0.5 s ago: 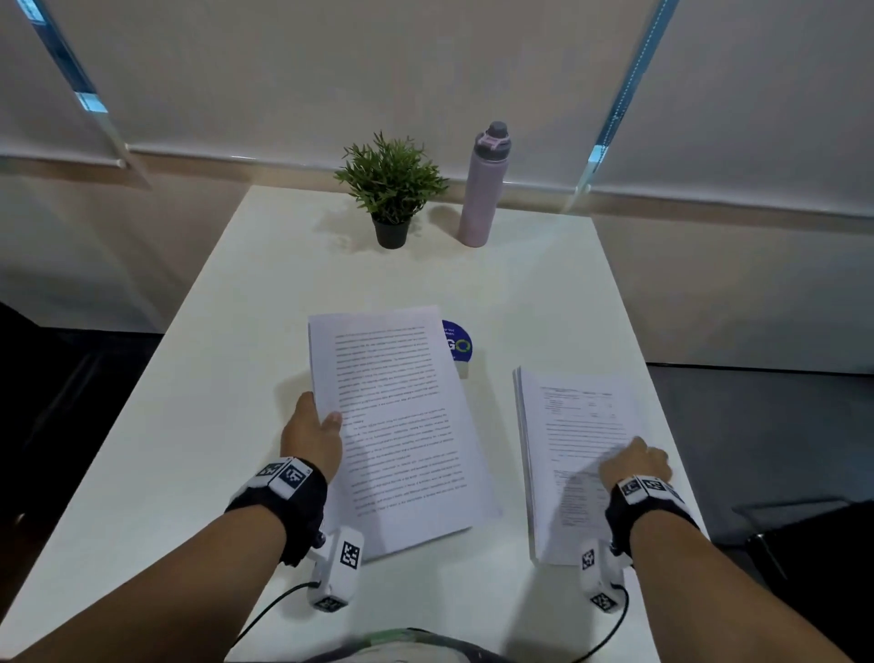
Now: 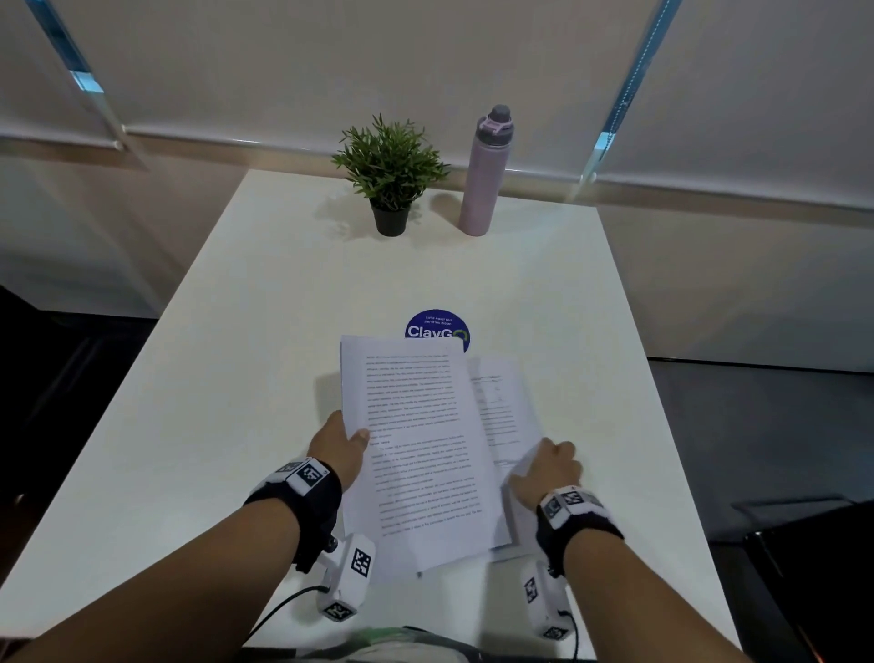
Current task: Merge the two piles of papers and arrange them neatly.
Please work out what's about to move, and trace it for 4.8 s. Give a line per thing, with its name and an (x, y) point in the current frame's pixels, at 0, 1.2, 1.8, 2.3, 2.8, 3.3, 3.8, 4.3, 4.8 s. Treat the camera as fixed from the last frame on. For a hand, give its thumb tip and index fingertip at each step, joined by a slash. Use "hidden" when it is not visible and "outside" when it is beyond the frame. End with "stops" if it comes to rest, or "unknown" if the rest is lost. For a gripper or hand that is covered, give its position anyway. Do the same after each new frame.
stack of printed papers: (419, 451) (400, 350) (394, 351) (394, 358) (372, 368) (381, 367) (379, 370) (391, 363) (391, 352)
left hand: (362, 425)/(354, 417) (335, 357)/(330, 329) (361, 327)/(325, 306) (337, 353)/(335, 319) (330, 361)/(336, 333) (317, 314)/(328, 308) (329, 346)/(332, 329) (342, 362)/(335, 338) (337, 327)/(329, 314)
right hand: (523, 472)/(545, 453) (469, 354)/(467, 339) (468, 348)/(484, 279) (472, 353)/(474, 309) (448, 336)/(425, 281) (326, 361)/(293, 303) (471, 323)/(459, 290) (462, 359)/(464, 323) (452, 344)/(453, 329)

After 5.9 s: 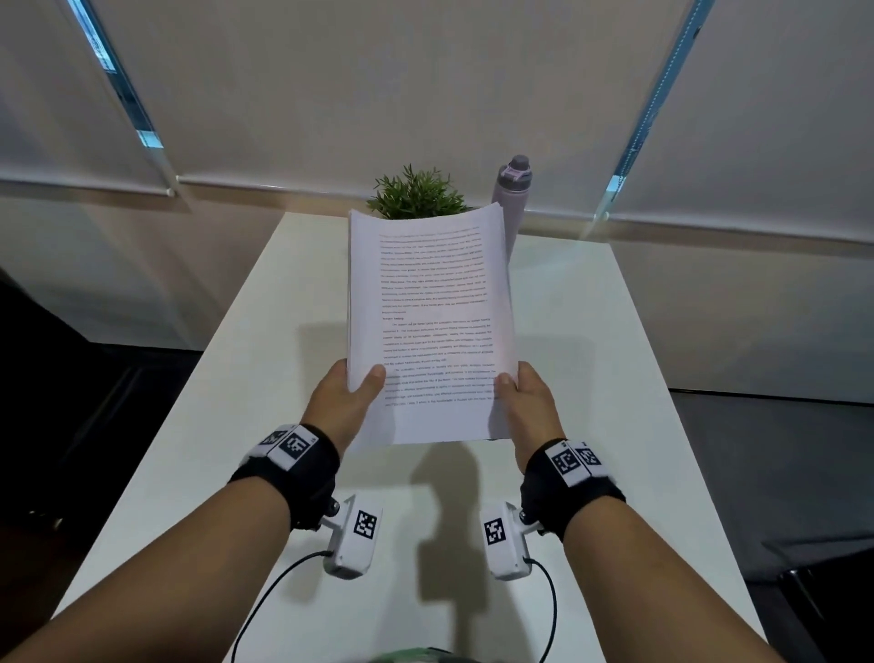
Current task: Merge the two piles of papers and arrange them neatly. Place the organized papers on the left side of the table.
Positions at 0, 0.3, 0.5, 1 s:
stack of printed papers: (432, 328) (431, 324) (433, 331) (359, 334)
left hand: (378, 365)/(375, 360) (359, 366)/(364, 363) (374, 378)/(372, 368) (305, 375)/(302, 371)
right hand: (501, 379)/(491, 380) (495, 377)/(485, 379) (500, 376)/(492, 382) (482, 427)/(484, 405)

